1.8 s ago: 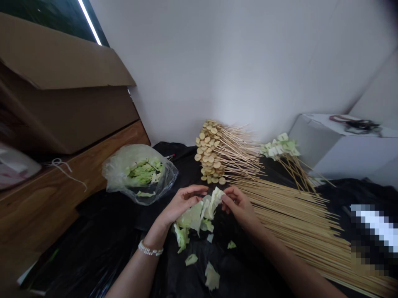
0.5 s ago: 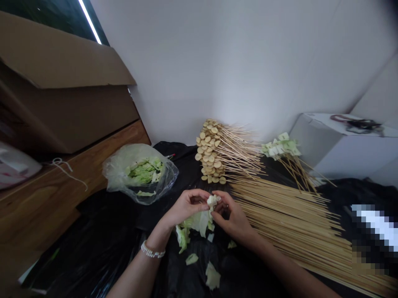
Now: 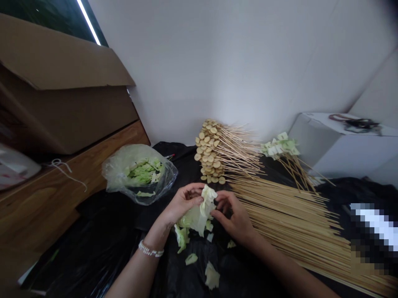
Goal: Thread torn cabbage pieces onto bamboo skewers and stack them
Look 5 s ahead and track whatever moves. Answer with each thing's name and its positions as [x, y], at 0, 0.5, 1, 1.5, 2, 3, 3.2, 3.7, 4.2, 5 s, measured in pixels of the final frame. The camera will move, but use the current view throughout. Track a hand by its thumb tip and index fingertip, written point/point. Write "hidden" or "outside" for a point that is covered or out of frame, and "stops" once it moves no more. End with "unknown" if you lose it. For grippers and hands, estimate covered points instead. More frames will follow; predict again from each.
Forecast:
left hand: [204, 201]/[206, 187] [205, 202]/[205, 188] [209, 208]/[210, 192] [210, 211]/[214, 195] [210, 213]/[213, 190] [206, 201]/[210, 191] [208, 204]/[212, 193] [205, 199]/[209, 194] [210, 210]/[209, 193] [207, 203]/[210, 186]
right hand: [213, 211]/[216, 196] [212, 213]/[211, 215] [211, 211]/[212, 213] [213, 210]/[216, 215] [215, 211]/[218, 214] [216, 204]/[219, 197] [214, 206]/[214, 199] [216, 202]/[215, 200] [216, 201]/[213, 202] [218, 202]/[214, 205]

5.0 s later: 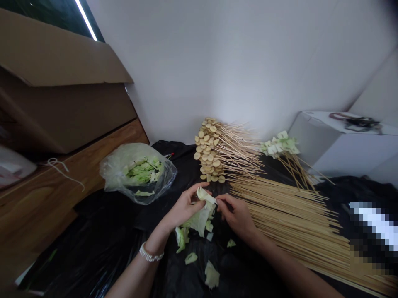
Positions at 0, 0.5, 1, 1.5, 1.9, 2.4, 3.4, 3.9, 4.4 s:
pale cabbage leaf: [206, 197] [206, 198] [204, 198] [193, 195] [207, 201] [208, 206] stops
left hand: [207, 203]/[209, 185] [202, 199]/[206, 181] [208, 201]/[209, 186] [196, 187]/[197, 182] [208, 210]/[211, 193] [207, 211]/[209, 200] [210, 211]/[209, 204] [210, 212]/[207, 204] [210, 209]/[211, 203]
right hand: [218, 201]/[214, 204] [217, 198]/[216, 203] [213, 211]/[209, 203] [214, 209]/[212, 205] [214, 206]/[213, 202] [215, 205]/[213, 204] [214, 208]/[214, 204] [212, 209]/[211, 207] [211, 210]/[212, 207]

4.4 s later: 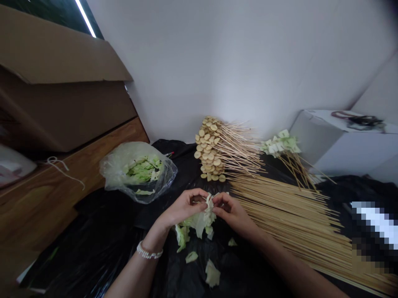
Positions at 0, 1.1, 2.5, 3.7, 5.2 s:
pale cabbage leaf: [210, 206] [211, 203] [215, 208] [227, 241] [227, 241]
left hand: [211, 208]/[211, 202] [212, 216]/[211, 203] [209, 208]/[205, 202] [205, 203]/[205, 206] [207, 199]/[210, 199]
right hand: [212, 209]/[212, 206] [214, 204]/[216, 205] [215, 208]/[217, 206] [220, 199]/[216, 199] [235, 192]/[233, 195]

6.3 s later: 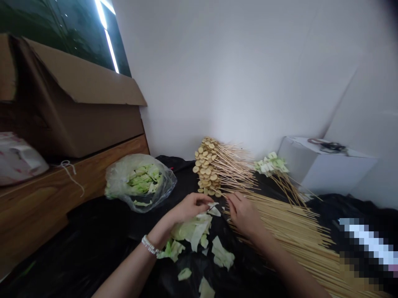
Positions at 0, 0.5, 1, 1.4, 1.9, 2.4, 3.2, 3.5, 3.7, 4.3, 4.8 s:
small crinkled cabbage piece: hidden [202, 194] [202, 192] [201, 192] [201, 195] [206, 200] [211, 199] [209, 201] [208, 202] [209, 204] [212, 199]
left hand: [210, 207]/[214, 203] [198, 197]/[200, 192] [199, 195]/[202, 190] [201, 194]/[203, 192] [203, 195]/[198, 195] [208, 201]/[203, 202] [201, 204]/[202, 204] [199, 195]/[199, 192] [201, 196]/[201, 193] [207, 202]/[209, 197] [205, 217]/[208, 210]
right hand: [230, 200]/[226, 200] [224, 209]/[216, 200] [226, 209]/[218, 200] [226, 210]/[218, 200] [225, 212]/[217, 205] [222, 214]/[216, 214] [225, 208]/[219, 205] [223, 210]/[217, 206] [223, 212]/[216, 208] [224, 213]/[217, 211] [225, 209]/[221, 208]

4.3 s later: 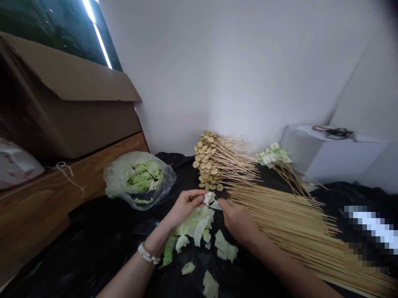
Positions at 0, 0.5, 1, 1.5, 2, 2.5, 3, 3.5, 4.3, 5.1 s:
white cabbage stem piece: [200, 230] [200, 230] [201, 223] [196, 205] [199, 197] [209, 202] [209, 203] [203, 203] [199, 192] [200, 194]
left hand: [207, 197]/[210, 192] [206, 211]/[209, 205] [203, 200]/[201, 200] [195, 186]/[193, 186] [193, 183]/[192, 184] [204, 207]/[203, 197] [200, 201]/[200, 206] [196, 210]/[192, 206] [199, 193]/[196, 187] [199, 189]/[199, 186]

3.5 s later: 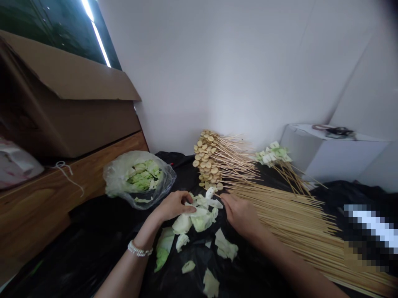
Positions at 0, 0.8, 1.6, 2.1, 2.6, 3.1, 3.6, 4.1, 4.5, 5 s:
small crinkled cabbage piece: [210, 193] [210, 195] [209, 196] [208, 198] [209, 200] [210, 200] [209, 201] [201, 188] stops
white cabbage stem piece: [203, 202] [199, 192] [200, 193] [198, 191] [200, 193] [198, 190] [199, 192] [191, 179] stops
left hand: [196, 209]/[192, 205] [199, 192]/[196, 187] [199, 188]/[199, 185] [197, 186]/[200, 184] [201, 188]/[204, 186] [204, 192]/[205, 186] [205, 193]/[206, 189] [197, 185]/[198, 183] [201, 192]/[201, 189] [198, 186]/[201, 187]
right hand: [225, 201]/[220, 200] [223, 203]/[219, 202] [223, 203]/[218, 206] [220, 204]/[215, 208] [219, 206]/[213, 209] [219, 205]/[218, 206] stops

